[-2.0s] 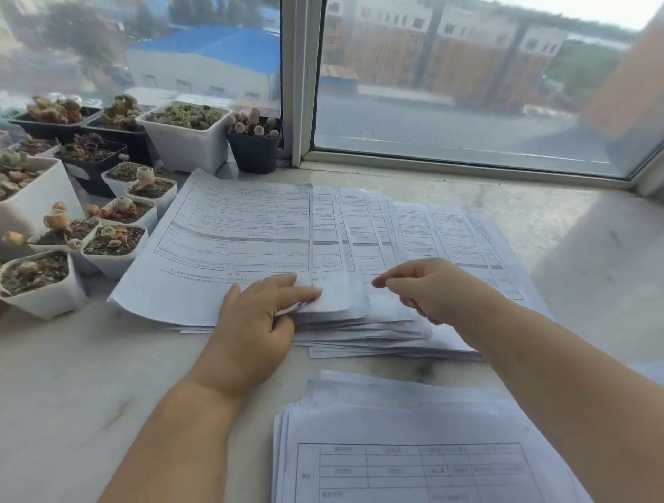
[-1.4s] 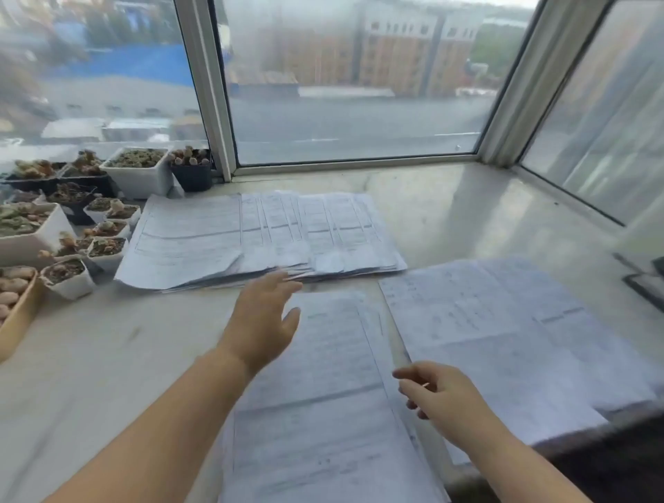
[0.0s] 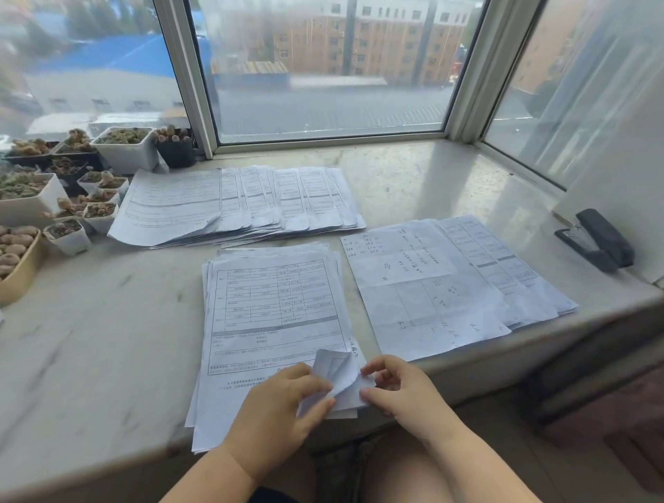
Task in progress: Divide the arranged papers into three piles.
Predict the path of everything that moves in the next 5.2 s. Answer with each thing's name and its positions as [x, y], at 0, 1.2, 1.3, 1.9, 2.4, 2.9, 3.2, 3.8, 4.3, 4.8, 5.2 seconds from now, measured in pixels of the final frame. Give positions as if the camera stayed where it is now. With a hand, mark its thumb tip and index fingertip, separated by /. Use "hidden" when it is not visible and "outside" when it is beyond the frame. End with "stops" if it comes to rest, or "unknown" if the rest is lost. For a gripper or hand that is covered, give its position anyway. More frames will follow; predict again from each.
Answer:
printed table forms bundle: [275, 334] [277, 333] [279, 331] [279, 326] [398, 151] [334, 136] [284, 148] [250, 153] [295, 162] [279, 223] hidden
fanned stack of printed forms: [239, 204] [239, 204] [239, 204] [239, 204] [239, 204] [239, 204] [239, 204] [228, 208] [215, 200] [234, 209] [233, 208]
left hand: [336, 400]/[336, 390] [320, 388]/[311, 399] [313, 384]/[308, 393] [301, 425]/[330, 391] [271, 238]/[267, 211] [291, 224]/[281, 209] [286, 229]/[273, 203] [250, 222]/[258, 195] [196, 202]/[196, 195] [227, 225]/[244, 201] [241, 223]/[245, 200]
right hand: [362, 397]/[358, 377] [347, 374]/[351, 381] [344, 372]/[352, 376] [344, 376]/[329, 366] [413, 213]/[407, 197] [340, 187]/[336, 178] [307, 197]/[305, 191] [282, 200]/[278, 195] [334, 192]/[322, 183] [294, 203]/[297, 200] [269, 210]/[276, 207]

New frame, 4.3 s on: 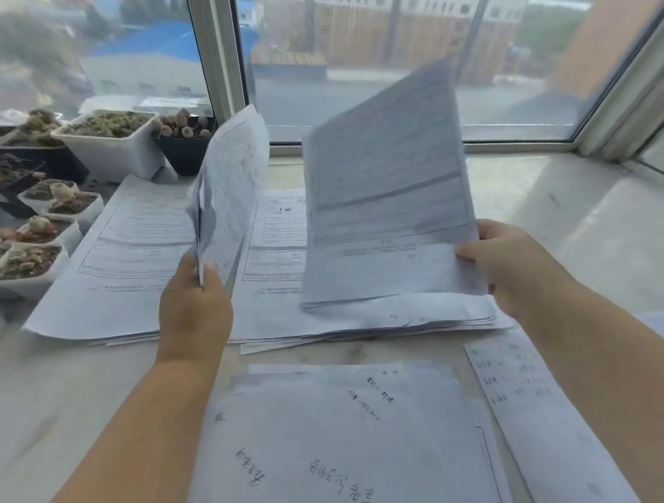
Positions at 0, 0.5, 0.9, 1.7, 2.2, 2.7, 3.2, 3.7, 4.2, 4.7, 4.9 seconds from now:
printed table forms bundle: [389, 192] [345, 295] hidden hidden hidden hidden hidden hidden hidden hidden hidden
scribbled sheet with circle drawing: [342, 441] [342, 441] [342, 441] [342, 441] [342, 441] [342, 441] [316, 465] outside [578, 386] outside outside
fanned stack of printed forms: [239, 239] [269, 253] [266, 251] [276, 236] stops
creased sheet with handwritten notes: [539, 415] [539, 415] [539, 415] [539, 415] [539, 415] [539, 415] [539, 415] [539, 415] [539, 415] [539, 415] outside
left hand: [201, 259]/[205, 240] [255, 299]/[288, 253] [280, 297]/[289, 252] [308, 317]/[293, 294] outside unknown
right hand: [459, 255]/[444, 239] [376, 263]/[379, 255] [332, 276]/[348, 275] [444, 270]/[431, 297] outside outside outside outside outside outside outside

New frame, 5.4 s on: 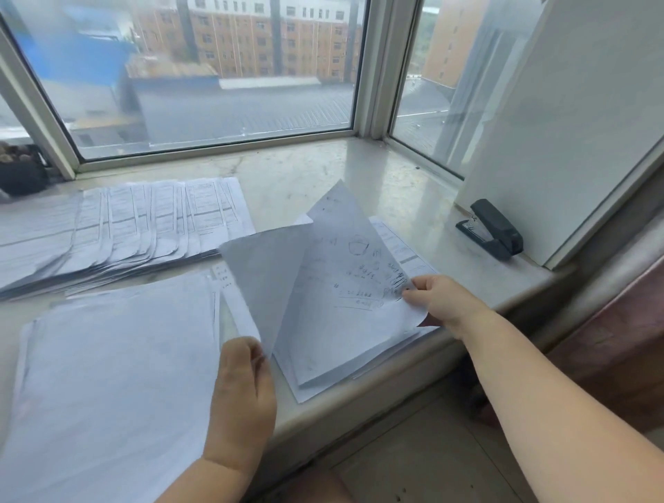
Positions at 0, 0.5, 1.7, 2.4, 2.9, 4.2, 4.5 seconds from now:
scribbled sheet with circle drawing: [348, 280] [390, 316] [390, 316] [390, 316] [390, 316] hidden hidden
blank white sheets bundle: [114, 379] [114, 379] [147, 384] [137, 387] [132, 394] [331, 158] [312, 184]
creased sheet with handwritten notes: [265, 285] [315, 299] stops
left hand: [261, 355]/[262, 356] [332, 360]/[328, 340] [159, 473]/[134, 502] outside/[154, 455] [120, 472]/[119, 495] [201, 260]/[202, 226] [187, 256]/[195, 239]
right hand: [402, 295]/[392, 293] [414, 286]/[405, 283] [227, 452]/[223, 458] [203, 445]/[216, 459] [204, 418]/[203, 444] [365, 186]/[361, 185] [349, 186]/[340, 183]

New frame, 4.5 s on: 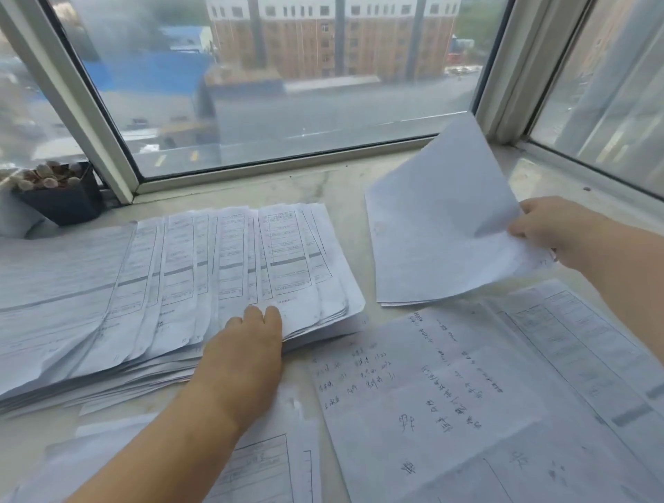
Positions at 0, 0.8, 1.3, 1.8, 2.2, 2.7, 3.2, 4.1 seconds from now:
blank white sheets bundle: [446, 223] [393, 228] [357, 266] stops
fanned stack of printed forms: [166, 296] [144, 301] [169, 294] [145, 298] stops
left hand: [260, 345]/[272, 313] [232, 309]/[236, 323] [291, 323]/[292, 278] [289, 381]/[277, 317] unknown
right hand: [519, 232]/[500, 224] [460, 235]/[441, 227] [364, 267]/[355, 265] [395, 478]/[381, 480] outside outside outside outside

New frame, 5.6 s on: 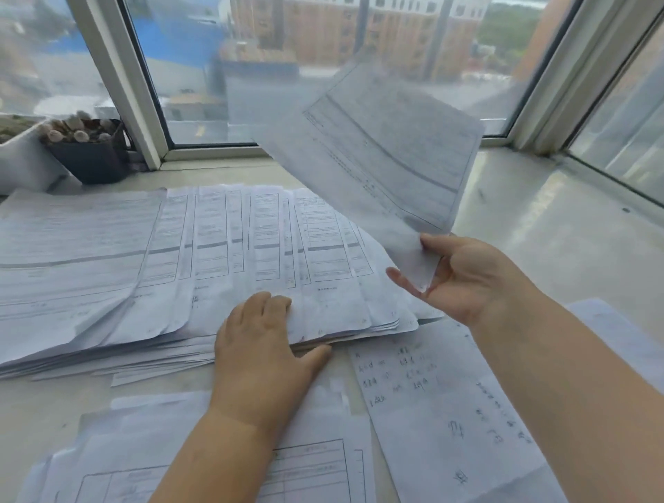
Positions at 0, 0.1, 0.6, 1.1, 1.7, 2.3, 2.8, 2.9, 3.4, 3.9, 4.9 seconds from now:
printed form sheet: [379, 161] [356, 170] [296, 184] [286, 177] [263, 183] [384, 160] [251, 247] [268, 272] [273, 288] [273, 288] hidden
fanned stack of printed forms: [192, 270] [192, 270] [192, 270] [192, 270] [170, 269] [182, 269] [173, 260] [175, 262] [180, 265] [178, 265] [155, 266]
left hand: [332, 334]/[291, 288] [331, 338]/[289, 288] [291, 340]/[279, 298] [282, 319]/[272, 313] [235, 283]/[237, 307] [169, 298]/[177, 263] [165, 295]/[167, 252] [190, 312]/[203, 264] [191, 317]/[208, 268] [219, 319]/[231, 265] [259, 308]/[248, 292]
right hand: [414, 242]/[410, 228] [390, 249]/[384, 235] [337, 256]/[329, 245] [325, 256]/[317, 247] [304, 256]/[292, 247] [407, 223]/[398, 201] [287, 274]/[269, 267] [282, 281]/[269, 278] [300, 285]/[309, 283] [320, 283]/[322, 278] [283, 303]/[293, 280]

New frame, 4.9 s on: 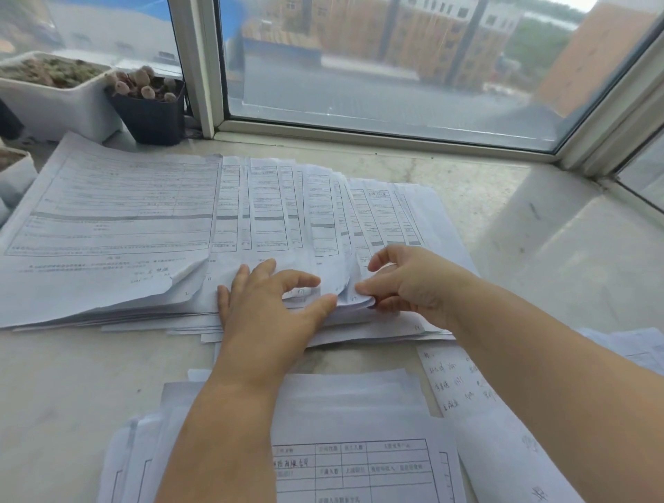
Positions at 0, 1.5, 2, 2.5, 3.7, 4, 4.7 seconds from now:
filled-in table form: [348, 462] [348, 462] [348, 462] outside outside outside outside
fanned stack of printed forms: [239, 239] [246, 243] [263, 255] stops
left hand: [337, 296]/[326, 278] [310, 301]/[322, 298] [311, 298]/[324, 302] unknown
right hand: [354, 293]/[365, 272] [374, 296]/[377, 280] [496, 317]/[471, 309] outside outside unknown

